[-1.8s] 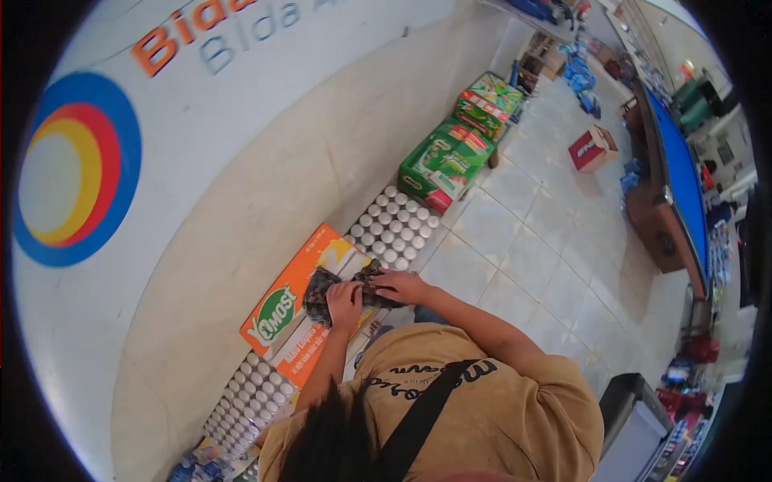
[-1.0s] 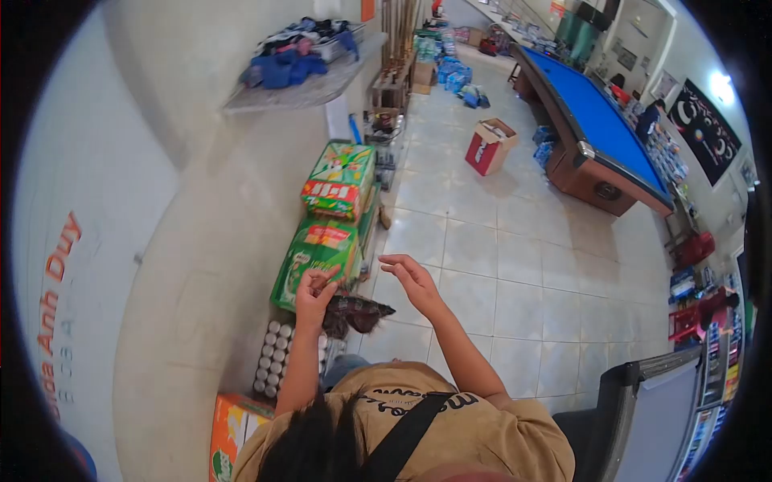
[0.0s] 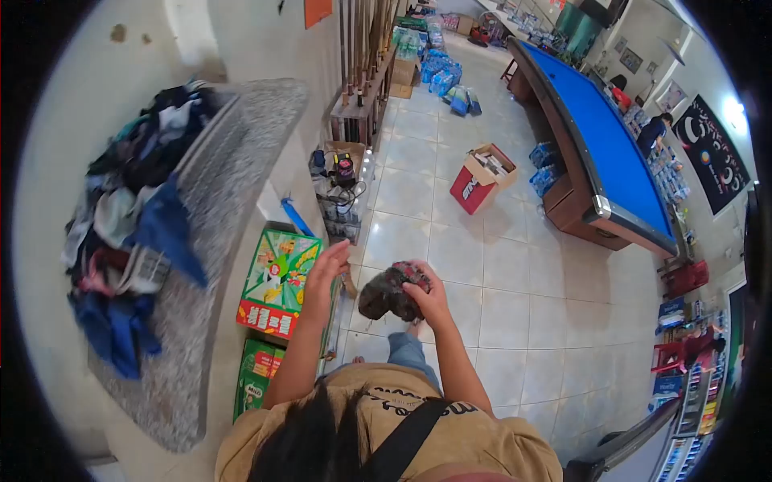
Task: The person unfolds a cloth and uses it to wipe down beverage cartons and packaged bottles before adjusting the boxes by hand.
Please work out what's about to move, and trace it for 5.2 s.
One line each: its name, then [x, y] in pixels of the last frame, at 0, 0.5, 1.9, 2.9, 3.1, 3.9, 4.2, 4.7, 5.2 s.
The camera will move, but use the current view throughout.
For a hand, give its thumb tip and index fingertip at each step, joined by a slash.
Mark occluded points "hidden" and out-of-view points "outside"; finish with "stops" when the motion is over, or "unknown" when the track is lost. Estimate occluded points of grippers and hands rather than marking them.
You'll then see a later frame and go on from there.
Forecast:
dark patterned cloth: [391, 293] [466, 172] [449, 49] [442, 33] [450, 32] [463, 26] [465, 27] [478, 26] [474, 26]
left hand: [337, 261]/[346, 244] [416, 146]/[415, 141] [425, 32]/[426, 35] [430, 15]/[431, 18] [434, 16]/[435, 18] [442, 12]/[443, 14] [450, 11]/[450, 13] [479, 26]/[474, 24] [471, 24]/[468, 24]
right hand: [405, 284]/[408, 269] [468, 159]/[468, 141] [452, 43]/[448, 42] [443, 29]/[441, 29] [450, 28]/[448, 27] [462, 20]/[462, 22] [464, 22]/[465, 24] [475, 23]/[473, 24] [478, 28]/[472, 22]

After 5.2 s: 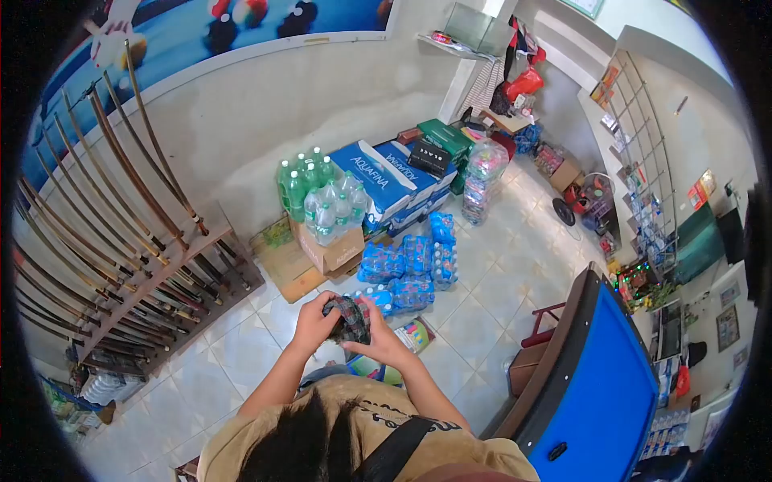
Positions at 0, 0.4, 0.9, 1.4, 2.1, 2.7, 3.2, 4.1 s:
dark patterned cloth: [350, 321] [360, 301] [428, 326] [453, 352] [430, 350] [395, 316] [280, 309] [316, 295]
left hand: [337, 310]/[339, 300] [351, 293]/[349, 282] [391, 339]/[394, 327] [405, 377]/[403, 364] [383, 366]/[376, 366] [364, 329]/[358, 328] [235, 305]/[234, 306] [268, 291]/[267, 294]
right hand: [345, 346]/[365, 296] [375, 312]/[379, 282] [450, 322]/[445, 312] [483, 333]/[487, 329] [467, 328]/[468, 320] [429, 314]/[433, 307] [329, 312]/[329, 306] [361, 282]/[364, 285]

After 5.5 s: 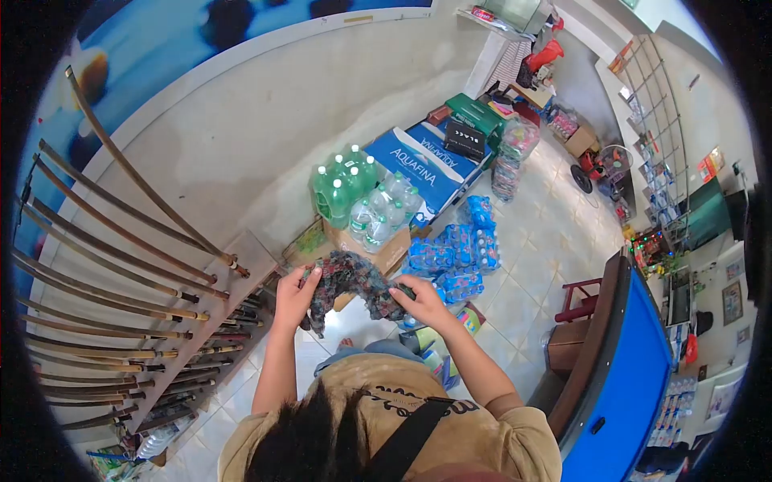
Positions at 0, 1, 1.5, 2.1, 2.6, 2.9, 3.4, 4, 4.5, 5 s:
dark patterned cloth: [352, 276] [423, 270] [434, 271] [426, 274] [409, 253] [391, 223] [390, 208] [367, 217] [363, 227] [371, 222]
left hand: [319, 271]/[319, 269] [379, 263]/[372, 263] [390, 269]/[383, 268] [387, 271]/[379, 274] [367, 249]/[361, 250] [350, 216]/[346, 217] [348, 197]/[342, 199] [339, 201]/[334, 203] [340, 207]/[337, 206] [346, 201]/[343, 199]
right hand: [391, 291]/[391, 286] [471, 264]/[476, 265] [486, 266]/[481, 258] [474, 270]/[479, 267] [458, 248]/[455, 241] [443, 227]/[445, 221] [442, 202]/[447, 201] [404, 232]/[410, 219] [399, 250]/[401, 241] [408, 239]/[406, 229]

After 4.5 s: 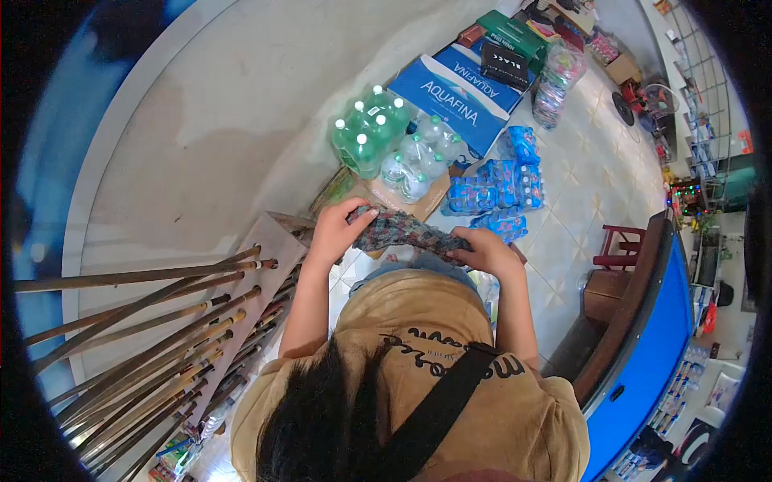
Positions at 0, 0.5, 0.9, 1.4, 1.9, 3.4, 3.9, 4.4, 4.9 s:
dark patterned cloth: [407, 233] [415, 221] [449, 175] [490, 97] [471, 95] [467, 112] [434, 74] [467, 123] [476, 119]
left hand: [374, 214]/[370, 208] [380, 201]/[375, 196] [414, 160]/[410, 155] [444, 96]/[448, 89] [404, 114]/[409, 107] [471, 125]/[477, 109] [429, 78]/[428, 68] [478, 134]/[480, 124] [468, 100]/[470, 102]
right hand: [451, 255]/[453, 240] [461, 236]/[458, 220] [498, 189]/[493, 178] [532, 118]/[529, 109] [515, 89]/[511, 80] [467, 136]/[473, 121] [443, 88]/[438, 77] [483, 144]/[479, 132] [483, 107]/[480, 110]

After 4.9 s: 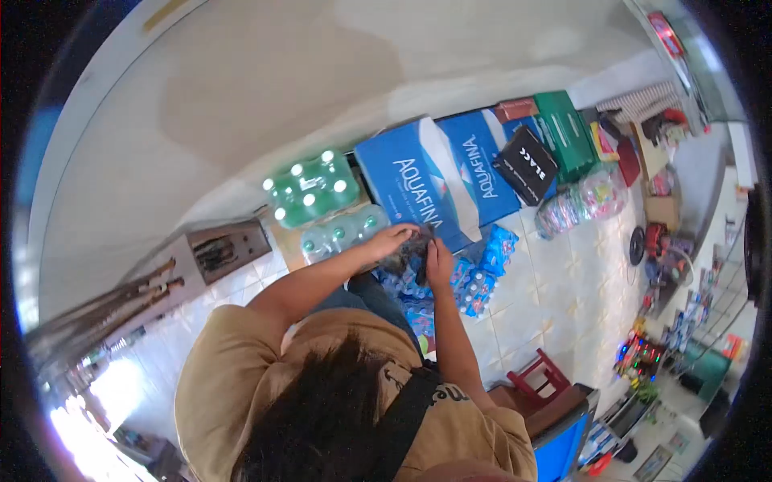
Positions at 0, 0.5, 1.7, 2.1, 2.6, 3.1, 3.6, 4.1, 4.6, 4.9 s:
dark patterned cloth: [410, 254] [332, 251] [286, 293] [253, 208] [292, 192] [284, 211] [248, 332] [220, 380] [176, 433] [186, 453]
left hand: [412, 232]/[419, 230] [326, 273]/[326, 252] [273, 292]/[273, 278] [258, 229]/[254, 210] [307, 208]/[307, 184] [278, 230]/[283, 215] [213, 319]/[222, 317] [197, 387]/[203, 384] [177, 452]/[183, 449] [195, 474]/[192, 470]
right hand: [432, 242]/[429, 240] [337, 280]/[328, 264] [289, 302]/[284, 277] [268, 224]/[266, 212] [322, 204]/[310, 190] [297, 215]/[287, 210] [253, 332]/[233, 300] [229, 354]/[218, 353] [155, 400]/[155, 397] [155, 422]/[154, 413]

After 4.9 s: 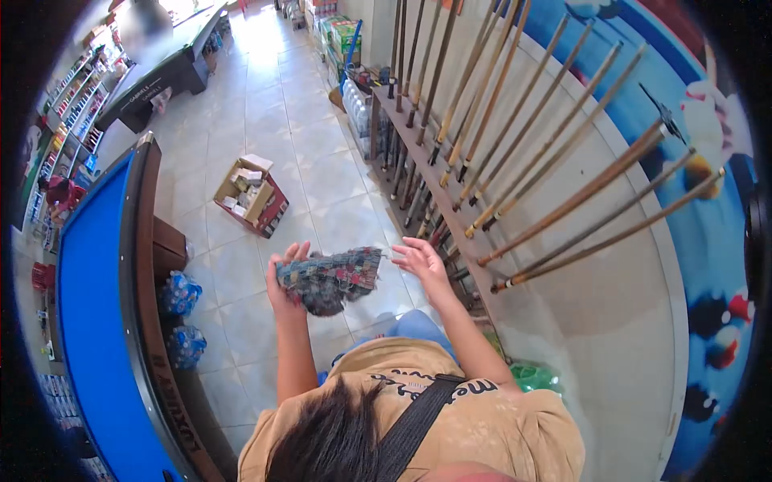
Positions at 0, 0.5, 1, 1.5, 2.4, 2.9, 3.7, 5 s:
dark patterned cloth: [330, 277] [337, 139] [311, 86] [275, 48] [246, 26] [243, 16] outside outside
left hand: [268, 262]/[281, 262] [315, 128]/[299, 108] [300, 79]/[294, 68] [267, 45]/[267, 39] [239, 25]/[237, 23] [240, 10]/[243, 9] outside outside
right hand: [410, 253]/[405, 240] [386, 137]/[380, 138] [349, 74]/[348, 77] [307, 38]/[310, 43] [258, 22]/[261, 21] [248, 18]/[249, 17] outside outside

